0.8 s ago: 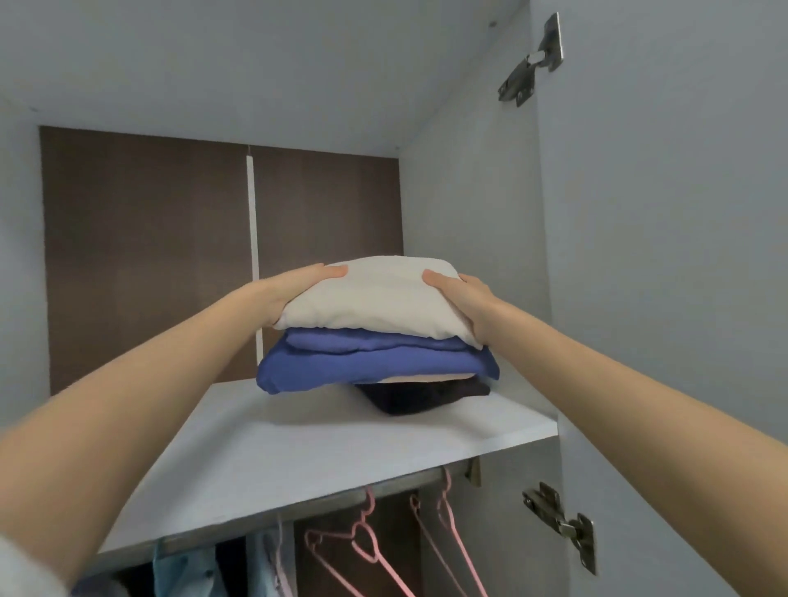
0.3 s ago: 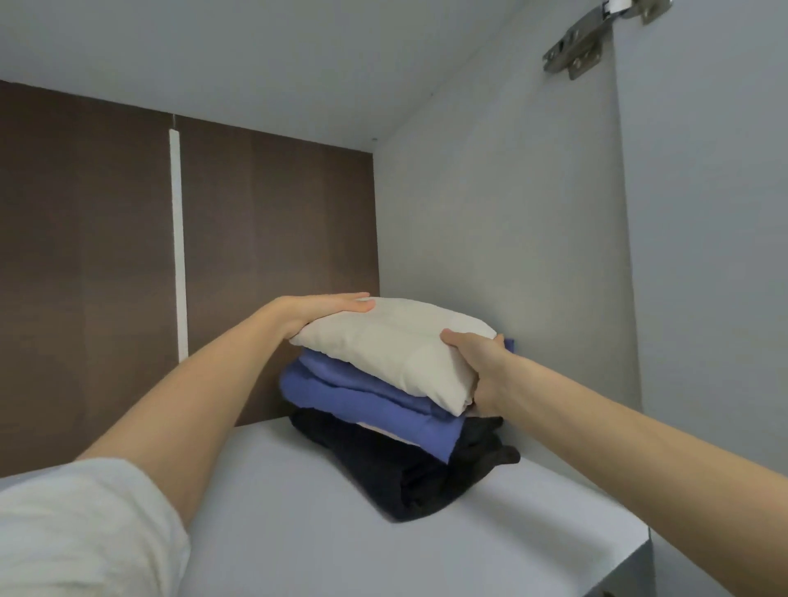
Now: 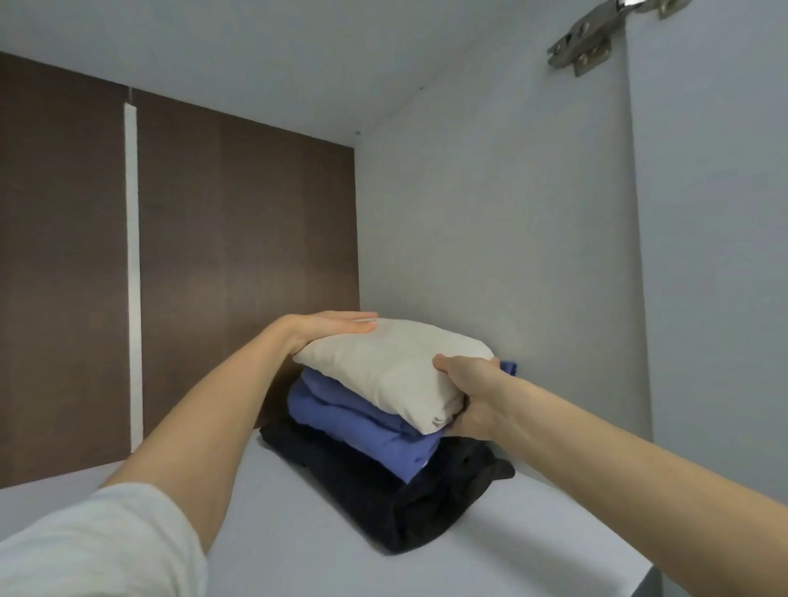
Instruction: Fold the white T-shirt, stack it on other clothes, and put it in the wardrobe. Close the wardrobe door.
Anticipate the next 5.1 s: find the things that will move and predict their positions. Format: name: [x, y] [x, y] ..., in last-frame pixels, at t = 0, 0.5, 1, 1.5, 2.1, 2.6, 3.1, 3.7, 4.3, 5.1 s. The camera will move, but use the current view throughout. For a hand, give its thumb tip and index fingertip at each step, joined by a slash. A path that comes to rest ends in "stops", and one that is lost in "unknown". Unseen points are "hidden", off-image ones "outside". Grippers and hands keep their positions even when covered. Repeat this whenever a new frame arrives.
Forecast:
stack of folded clothes: [392, 418] [391, 430] [393, 434] [457, 463] stops
left hand: [381, 324]/[376, 321] [364, 330]/[373, 339] [345, 356]/[350, 364] [358, 369]/[364, 341] unknown
right hand: [428, 365]/[459, 367] [440, 354]/[457, 336] [409, 375]/[401, 360] [463, 347]/[433, 322] outside unknown

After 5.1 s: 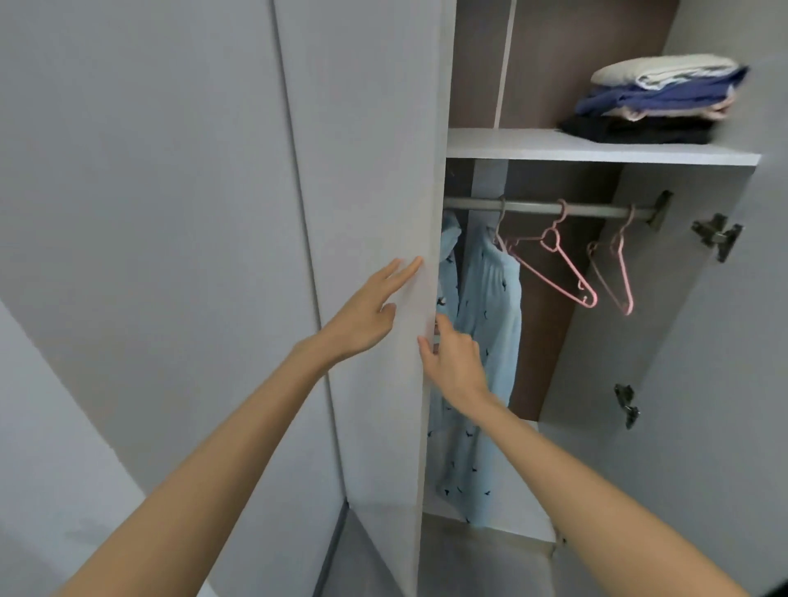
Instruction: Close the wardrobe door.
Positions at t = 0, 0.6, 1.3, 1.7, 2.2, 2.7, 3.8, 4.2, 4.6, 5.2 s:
plain white wardrobe door: [376, 240] [380, 221] [376, 217] [387, 240] stops
white wardrobe door with black handle: [726, 406] [726, 406] [726, 406] [726, 406] [726, 406] [726, 406] [744, 304] [632, 258] [608, 240] [607, 220]
left hand: [387, 305]/[418, 257] [444, 265]/[474, 222] [451, 258]/[473, 218] [475, 297]/[477, 269] [604, 414]/[607, 372] outside [669, 470]/[643, 446] [534, 375]/[515, 349] [503, 339]/[469, 270] [493, 305]/[465, 260]
right hand: [421, 334]/[430, 325] [482, 282]/[484, 285] [488, 273]/[489, 285] [527, 310]/[522, 296] [707, 462]/[692, 428] outside [693, 402]/[711, 406] [537, 314]/[548, 319] [508, 278]/[515, 287] [495, 253]/[501, 260]

